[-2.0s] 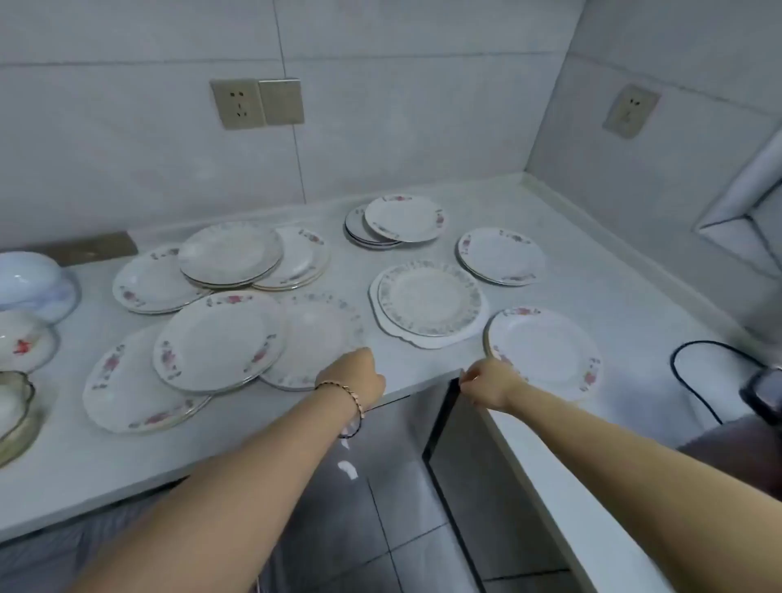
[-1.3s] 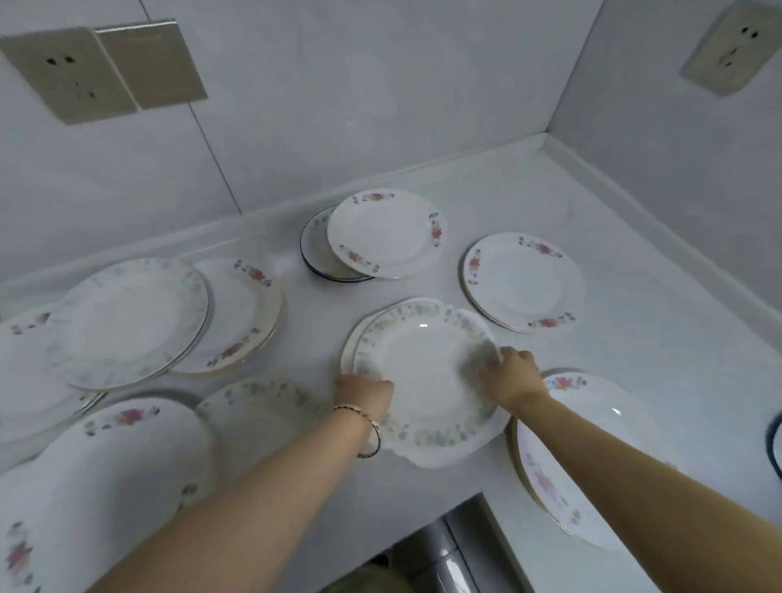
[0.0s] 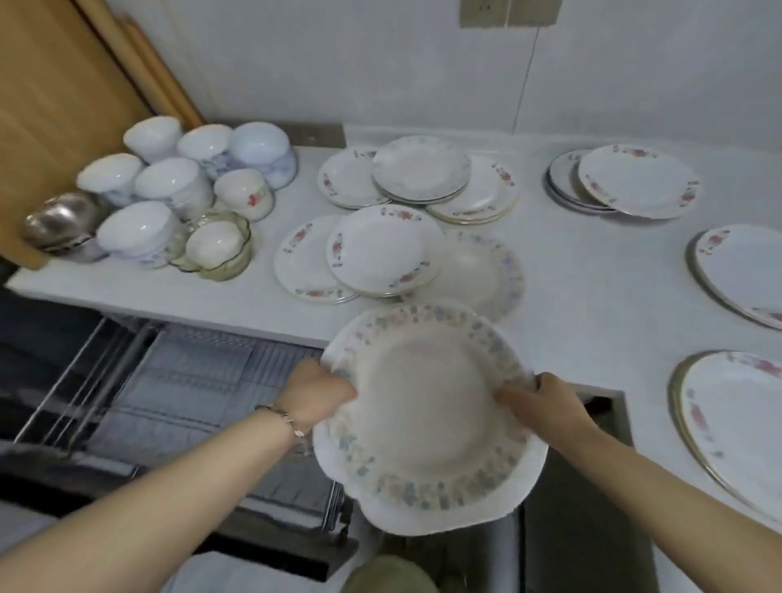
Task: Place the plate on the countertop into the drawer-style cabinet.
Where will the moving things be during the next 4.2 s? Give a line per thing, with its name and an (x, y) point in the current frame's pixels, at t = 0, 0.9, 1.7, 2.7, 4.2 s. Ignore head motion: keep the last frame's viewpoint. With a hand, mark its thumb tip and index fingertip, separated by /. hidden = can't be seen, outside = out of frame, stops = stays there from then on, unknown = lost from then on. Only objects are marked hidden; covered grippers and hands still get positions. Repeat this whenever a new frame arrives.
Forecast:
pastel-rimmed plate stacked on scalloped platter: (428, 410) (269, 400) (298, 397) (277, 435) (277, 435)
white plate with pink flowers: (386, 249) (386, 249) hidden (365, 247) (230, 417)
left hand: (358, 397)/(356, 388) (236, 388)/(239, 385) (261, 394)/(270, 385) (326, 245)/(312, 243) (195, 426)/(206, 413)
right hand: (494, 391)/(506, 397) (316, 412)/(325, 420) (320, 432)/(333, 418) (402, 260)/(410, 251) (277, 441)/(278, 436)

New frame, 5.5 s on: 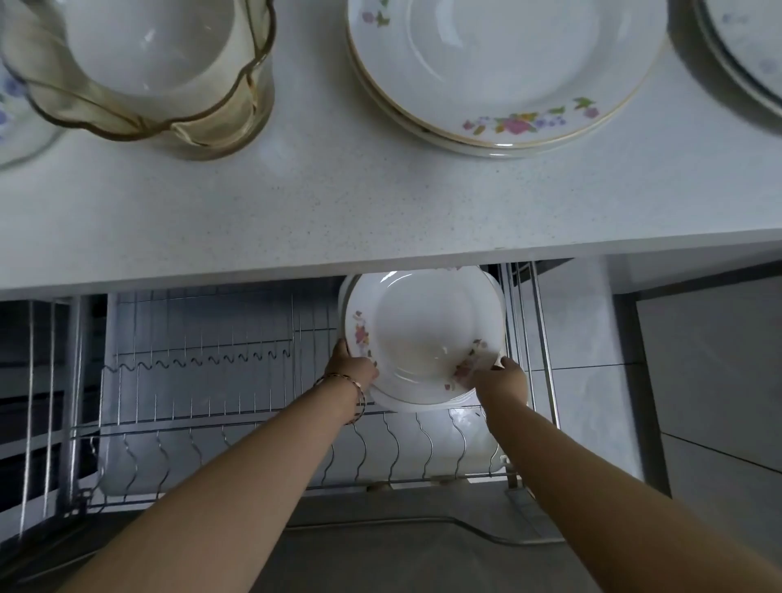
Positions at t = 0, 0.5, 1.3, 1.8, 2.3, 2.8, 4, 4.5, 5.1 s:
white plate with pink flowers: (424, 330) (476, 388) (476, 388) (476, 388) (476, 388) hidden hidden hidden hidden
gold-rimmed pink floral plate stack: (503, 37) outside (556, 213) (462, 489) (429, 359) (426, 332) (501, 334) stops
blue floral plate stack: (751, 43) (751, 43) (751, 43) (751, 43) (751, 43) (751, 43) (768, 50) (751, 90) (489, 439)
left hand: (370, 375)/(369, 347) (434, 118)/(421, 100) (432, 326)/(409, 255) outside/(351, 495) (360, 397)/(349, 371) (356, 367)/(354, 337) (747, 53)/(677, 49) (699, 104)/(666, 69) (347, 492)/(338, 443)
right hand: (483, 362)/(487, 359) (601, 136)/(572, 119) (753, 220)/(738, 195) (614, 537)/(599, 504) (500, 395)/(495, 375) (489, 372)/(490, 353) outside outside (623, 480)/(660, 423)

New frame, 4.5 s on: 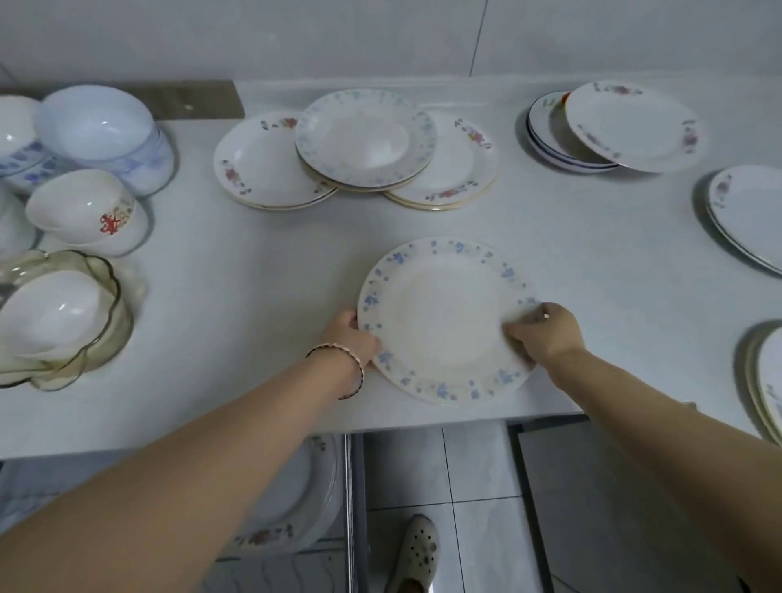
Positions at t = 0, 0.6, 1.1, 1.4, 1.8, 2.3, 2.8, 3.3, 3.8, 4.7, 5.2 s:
blue floral plate stack: (450, 320) (221, 576) (248, 547) (272, 480) (270, 479) (263, 482) (255, 474) stops
gold-rimmed pink floral plate stack: (770, 381) (770, 381) (770, 381) (770, 381) (770, 381) (770, 381) (770, 381) (770, 381) outside (737, 453) outside
left hand: (375, 347)/(372, 320) outside (164, 554)/(174, 539) (194, 491)/(205, 477) (205, 472)/(214, 448) (204, 474)/(202, 463) (336, 501)/(349, 526) (752, 468)/(753, 482) (780, 374)/(734, 352) (700, 464)/(652, 425) outside
right hand: (508, 327)/(522, 319) outside/(311, 573) (272, 572)/(301, 564) (305, 503)/(331, 488) (307, 502)/(335, 487) (298, 511)/(302, 514) (442, 547)/(447, 561) outside outside outside outside

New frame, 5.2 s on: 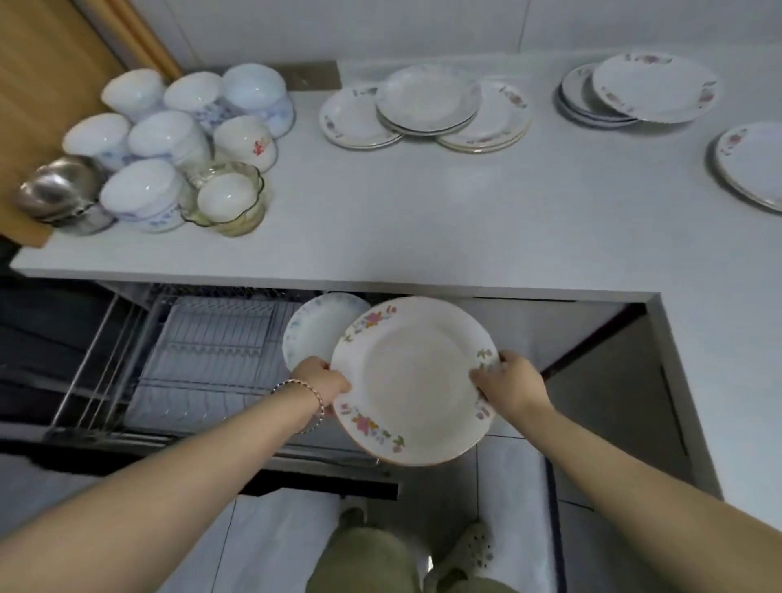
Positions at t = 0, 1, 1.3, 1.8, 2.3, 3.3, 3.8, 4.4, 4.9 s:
gold-rimmed pink floral plate stack: (414, 380) (329, 348) (330, 347) (330, 334) stops
white plate with pink flowers: (656, 87) (656, 87) (656, 87) (656, 87) (656, 87) (655, 81) (657, 81) (472, 234) (288, 373)
left hand: (346, 390)/(344, 381) (283, 342)/(281, 334) (290, 348)/(291, 325) (295, 340)/(298, 342) (464, 272)/(472, 279) (600, 79)/(584, 80) (598, 103)/(591, 93) (414, 284)/(401, 268) (250, 426)/(251, 411)
right hand: (478, 371)/(481, 371) (364, 356)/(373, 359) (354, 367)/(366, 363) (363, 365)/(373, 365) (568, 302)/(566, 297) (690, 110)/(704, 131) (712, 126)/(704, 126) (539, 251)/(535, 228) (349, 378)/(350, 361)

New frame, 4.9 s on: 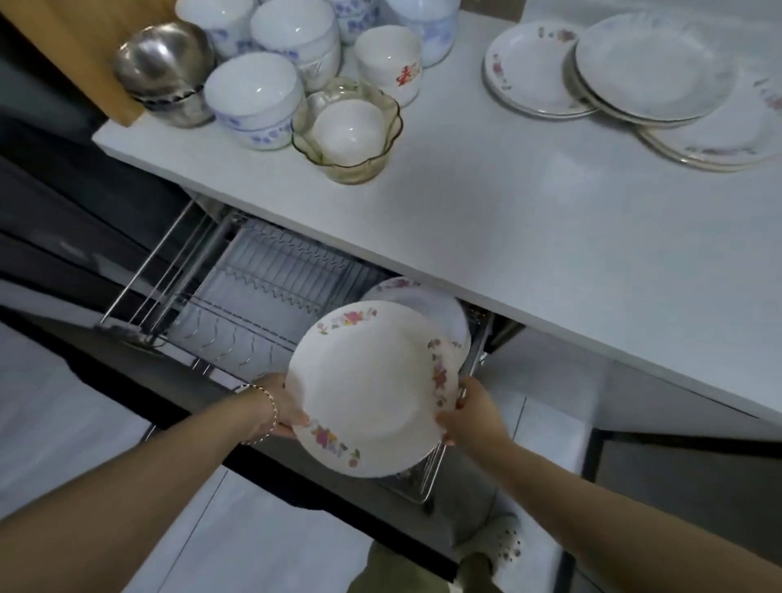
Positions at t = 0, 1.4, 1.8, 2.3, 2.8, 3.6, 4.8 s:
white plate with pink flowers: (371, 389) (413, 311) stops
dark-rimmed dishes with orange flowers: outside outside outside outside outside outside (380, 351)
left hand: (307, 427)/(310, 402) (478, 363)/(479, 364) outside outside outside outside (332, 368)/(338, 353)
right hand: (437, 413)/(441, 390) (549, 399)/(546, 407) outside outside outside outside (414, 390)/(427, 372)

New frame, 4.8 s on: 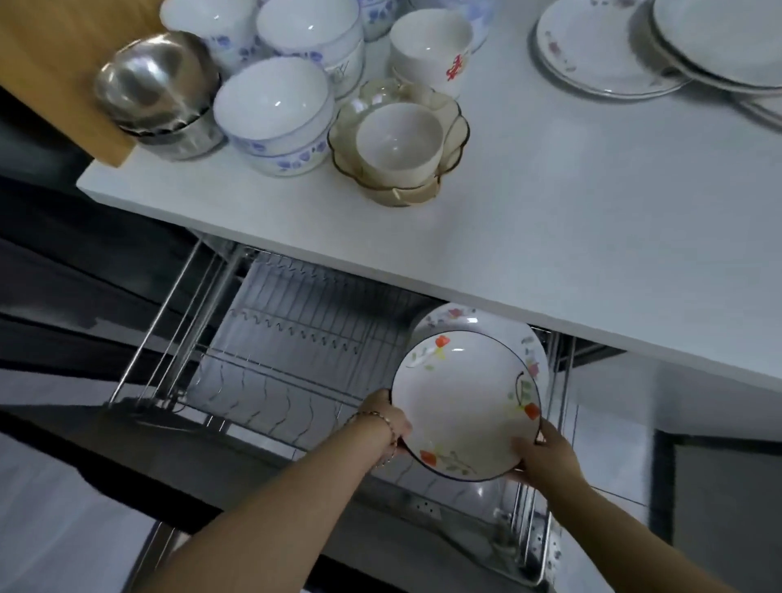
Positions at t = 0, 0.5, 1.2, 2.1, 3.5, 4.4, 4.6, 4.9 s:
dark-rimmed dishes with orange flowers: (466, 405) (479, 369) (494, 361) stops
small pink floral plate stack: outside outside outside outside outside (374, 451) (330, 416) (309, 365)
left hand: (406, 430)/(405, 406) (429, 383)/(424, 362) (502, 411)/(500, 408) outside outside (282, 511)/(290, 452) (249, 464)/(265, 420) (250, 398)/(254, 374)
right hand: (515, 448)/(519, 419) (525, 406)/(529, 388) (610, 459)/(596, 454) outside outside (473, 514)/(476, 471) (410, 459)/(417, 435) (360, 411)/(378, 388)

